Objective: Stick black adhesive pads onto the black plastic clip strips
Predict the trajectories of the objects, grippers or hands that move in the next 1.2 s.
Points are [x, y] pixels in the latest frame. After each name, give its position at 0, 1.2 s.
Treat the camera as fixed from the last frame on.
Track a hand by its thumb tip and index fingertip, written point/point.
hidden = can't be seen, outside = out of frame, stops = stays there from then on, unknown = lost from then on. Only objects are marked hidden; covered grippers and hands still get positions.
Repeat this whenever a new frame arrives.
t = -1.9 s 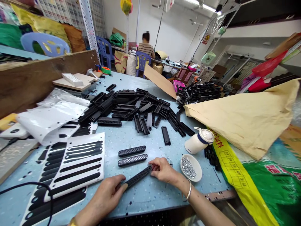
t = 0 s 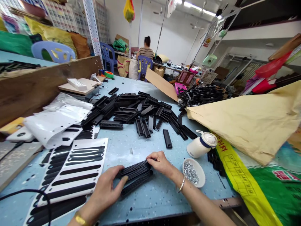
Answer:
left hand: [126, 177]/[126, 168] [132, 174]/[132, 156]
right hand: [149, 161]/[145, 163] [167, 142]/[167, 140]

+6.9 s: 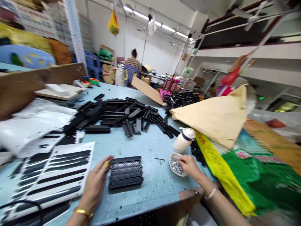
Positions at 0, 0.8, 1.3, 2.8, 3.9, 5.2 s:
left hand: [107, 161]/[111, 158] [116, 155]/[121, 154] [121, 152]/[127, 157] [126, 144]/[126, 142] [116, 162]/[119, 164] [109, 168]/[119, 164]
right hand: [177, 160]/[176, 164] [128, 168]/[124, 173] [129, 165]/[125, 170] [176, 160]/[173, 161] [134, 161]/[131, 162] [142, 162]/[136, 163]

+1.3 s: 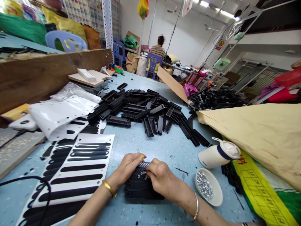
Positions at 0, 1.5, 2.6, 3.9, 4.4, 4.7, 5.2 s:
left hand: [144, 156]/[148, 161] [147, 143]/[147, 140] [137, 164]/[139, 165] [129, 170]/[139, 166] [128, 171]/[138, 167] [122, 173]/[136, 165] [124, 176]/[135, 167]
right hand: [150, 172]/[146, 176] [207, 179]/[201, 177] [154, 165]/[151, 166] [165, 171]/[156, 169] [168, 172]/[160, 168] stops

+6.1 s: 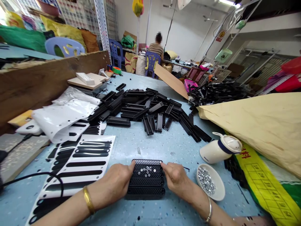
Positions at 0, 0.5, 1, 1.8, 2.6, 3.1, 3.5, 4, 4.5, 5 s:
right hand: [166, 168]/[160, 169] [164, 167]/[159, 169] [165, 167]/[161, 171] [165, 167]/[160, 170] [166, 175]/[154, 171] [173, 178]/[160, 168] stops

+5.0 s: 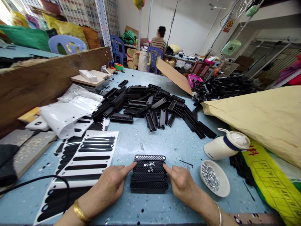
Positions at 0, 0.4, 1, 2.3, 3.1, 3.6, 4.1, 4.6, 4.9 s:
left hand: [122, 174]/[137, 162] [128, 176]/[136, 161] [137, 178]/[138, 162] [139, 179]/[146, 171] [136, 178]/[146, 170] [132, 178]/[146, 169] [133, 178]/[144, 169] [128, 181]/[143, 168] [127, 182]/[142, 168]
right hand: [175, 175]/[163, 165] [174, 175]/[163, 165] [174, 175]/[162, 166] [165, 176]/[154, 169] [168, 181]/[156, 169] [170, 184]/[155, 169] [178, 185]/[163, 171] [179, 187]/[165, 171] [180, 187]/[165, 171]

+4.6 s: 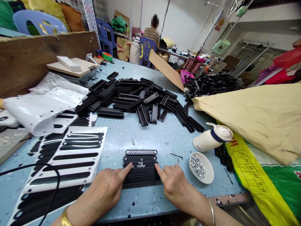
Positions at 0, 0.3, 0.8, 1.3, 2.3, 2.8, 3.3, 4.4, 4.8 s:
left hand: [118, 178]/[133, 164] [116, 179]/[133, 164] [106, 185]/[127, 166] [104, 187]/[127, 167] [122, 185]/[139, 173] [119, 179]/[132, 165] [120, 181]/[134, 169] [115, 185]/[134, 171] [116, 185]/[135, 171]
right hand: [169, 179]/[155, 165] [170, 180]/[155, 165] [169, 180]/[155, 166] [169, 181]/[155, 166] [158, 181]/[146, 171] [161, 179]/[149, 168] [161, 178]/[150, 165] [172, 187]/[157, 170] [174, 183]/[157, 172]

